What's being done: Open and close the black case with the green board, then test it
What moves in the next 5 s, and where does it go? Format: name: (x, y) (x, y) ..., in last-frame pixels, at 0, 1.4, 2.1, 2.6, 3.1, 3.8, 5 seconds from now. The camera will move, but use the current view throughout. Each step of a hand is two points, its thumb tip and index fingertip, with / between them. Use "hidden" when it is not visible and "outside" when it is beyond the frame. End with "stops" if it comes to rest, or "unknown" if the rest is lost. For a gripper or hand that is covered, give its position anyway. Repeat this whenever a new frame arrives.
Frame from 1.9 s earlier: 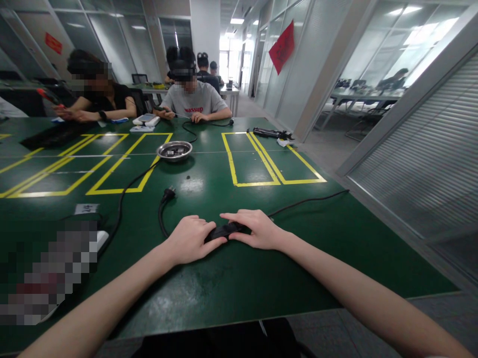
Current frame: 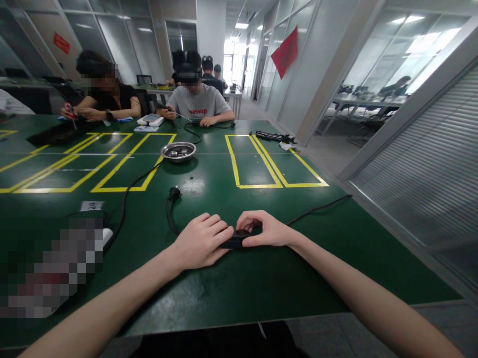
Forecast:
black corded case with green board: (236, 239) (294, 179) (300, 179) stops
left hand: (232, 244)/(229, 236) (225, 235)/(225, 236) (225, 237)/(225, 236) (226, 242)/(227, 235) stops
right hand: (240, 248)/(235, 233) (291, 183)/(297, 181) (296, 182)/(301, 178) (310, 174)/(308, 174) (301, 178)/(308, 171) (295, 182)/(297, 181) (295, 183)/(298, 176)

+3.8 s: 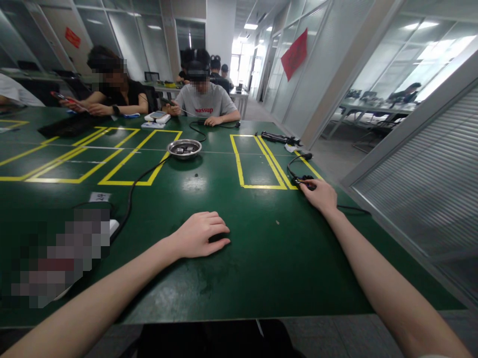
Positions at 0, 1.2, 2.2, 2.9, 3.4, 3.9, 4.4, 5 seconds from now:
black corded case with green board: (305, 184) (306, 183) (290, 187) (234, 237) (233, 223) (232, 227) (232, 223) (232, 218)
black plastic case lid: (308, 178) hidden hidden (237, 217) (228, 210) (234, 204) stops
left hand: (230, 240)/(229, 237) (230, 240)/(229, 237) (229, 240)/(228, 237) (232, 242)/(233, 233) (223, 225)/(230, 220) (222, 223)/(228, 222) (220, 223)/(225, 220) (219, 218)/(225, 218)
right hand: (299, 184)/(301, 183) (299, 185)/(302, 178) (287, 191)/(288, 185) (240, 243)/(230, 233) (238, 239)/(227, 212) (236, 235)/(226, 211) (240, 230)/(231, 219) (243, 223)/(231, 211)

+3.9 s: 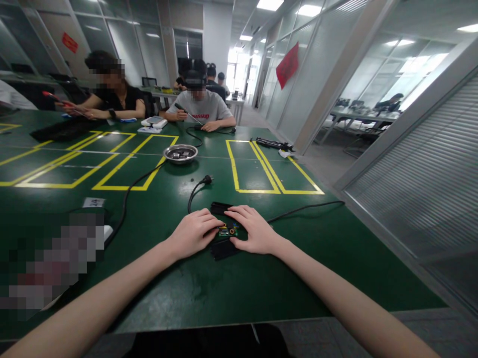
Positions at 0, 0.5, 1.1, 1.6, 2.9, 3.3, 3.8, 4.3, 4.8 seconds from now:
black corded case with green board: (228, 232) (227, 228) (227, 223) (228, 220) (229, 243) (230, 234) (229, 231) (229, 228) (228, 221)
left hand: (217, 228)/(224, 226) (216, 228)/(221, 225) (215, 223)/(221, 222) (216, 222)/(225, 213) (222, 240)/(223, 240) (224, 233)/(221, 233) (222, 238)/(221, 230) (218, 227)/(218, 230) (216, 220)/(215, 224)
right hand: (231, 240)/(222, 216) (235, 234)/(227, 224) (238, 228)/(226, 215) (234, 228)/(224, 212) (235, 237)/(234, 242) (236, 224)/(239, 231) (235, 221)/(241, 228) (241, 228)/(241, 229) (239, 220)/(239, 220)

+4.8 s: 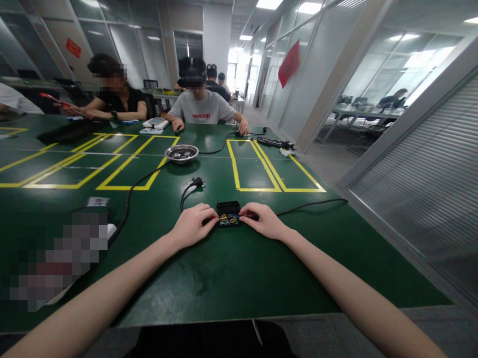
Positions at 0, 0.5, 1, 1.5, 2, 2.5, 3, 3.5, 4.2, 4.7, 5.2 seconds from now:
black plastic case lid: (228, 207) (228, 207) (228, 207) (228, 207) (227, 208) (230, 208) (230, 209) (229, 210) (230, 211) (227, 216) (227, 218)
left hand: (217, 218)/(215, 223) (217, 220)/(213, 226) (213, 221)/(216, 225) (219, 226)/(221, 208) (219, 228)/(221, 209) (219, 228)/(223, 213) (219, 228)/(222, 215) (220, 228)/(223, 219) (219, 228)/(219, 222) (219, 229)/(216, 226) (218, 230)/(209, 227)
right hand: (239, 218)/(240, 219) (244, 220)/(241, 222) (243, 220)/(240, 224) (241, 210)/(235, 202) (241, 212)/(236, 208) (241, 215)/(239, 202) (241, 215)/(238, 204) (241, 211)/(239, 207) (241, 215)/(239, 210) (239, 219)/(238, 216) (240, 227)/(240, 223)

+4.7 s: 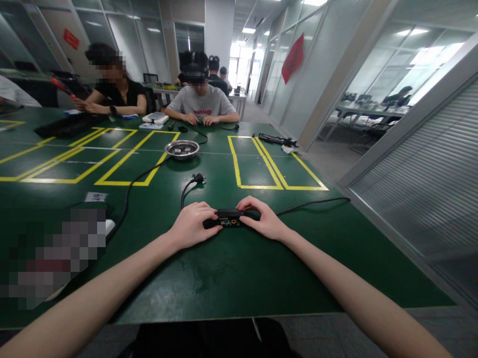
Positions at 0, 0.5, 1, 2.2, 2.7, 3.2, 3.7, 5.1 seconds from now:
black corded case with green board: (229, 221) (229, 219) (233, 221) (232, 228) (232, 228) (233, 228) (228, 226) (233, 231)
left hand: (219, 226)/(216, 223) (218, 227)/(209, 224) (220, 227)/(223, 217) (230, 236)/(224, 230) (230, 236)/(225, 228) (229, 235)/(228, 224) (229, 230)/(218, 231) (233, 245)/(237, 219)
right hand: (240, 217)/(239, 213) (241, 225)/(240, 220) (241, 229)/(234, 219) (233, 236)/(232, 230) (232, 236)/(237, 230) (232, 236)/(236, 227) (237, 229)/(226, 219) (235, 223)/(242, 230)

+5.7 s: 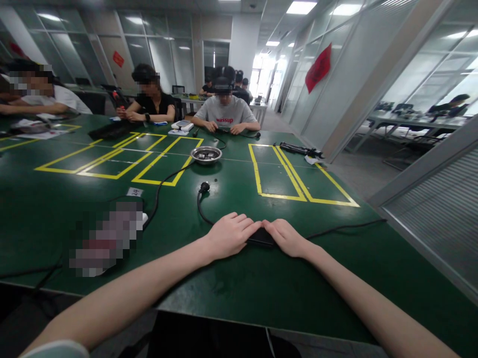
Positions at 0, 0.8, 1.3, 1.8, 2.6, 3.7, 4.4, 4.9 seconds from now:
black corded case with green board: (259, 236) (257, 235) (254, 233) (251, 229) (316, 187) (331, 199) (328, 200) (326, 200)
left hand: (246, 241)/(261, 225) (253, 240)/(254, 231) (250, 238)/(249, 229) (249, 237)/(251, 221) (241, 226)/(241, 225) stops
right hand: (261, 220)/(275, 241) (251, 243)/(259, 236) (250, 242)/(252, 231) (252, 235)/(246, 220) (311, 188)/(312, 178) (328, 198)/(336, 196) (317, 200)/(324, 200) (317, 202)/(322, 201)

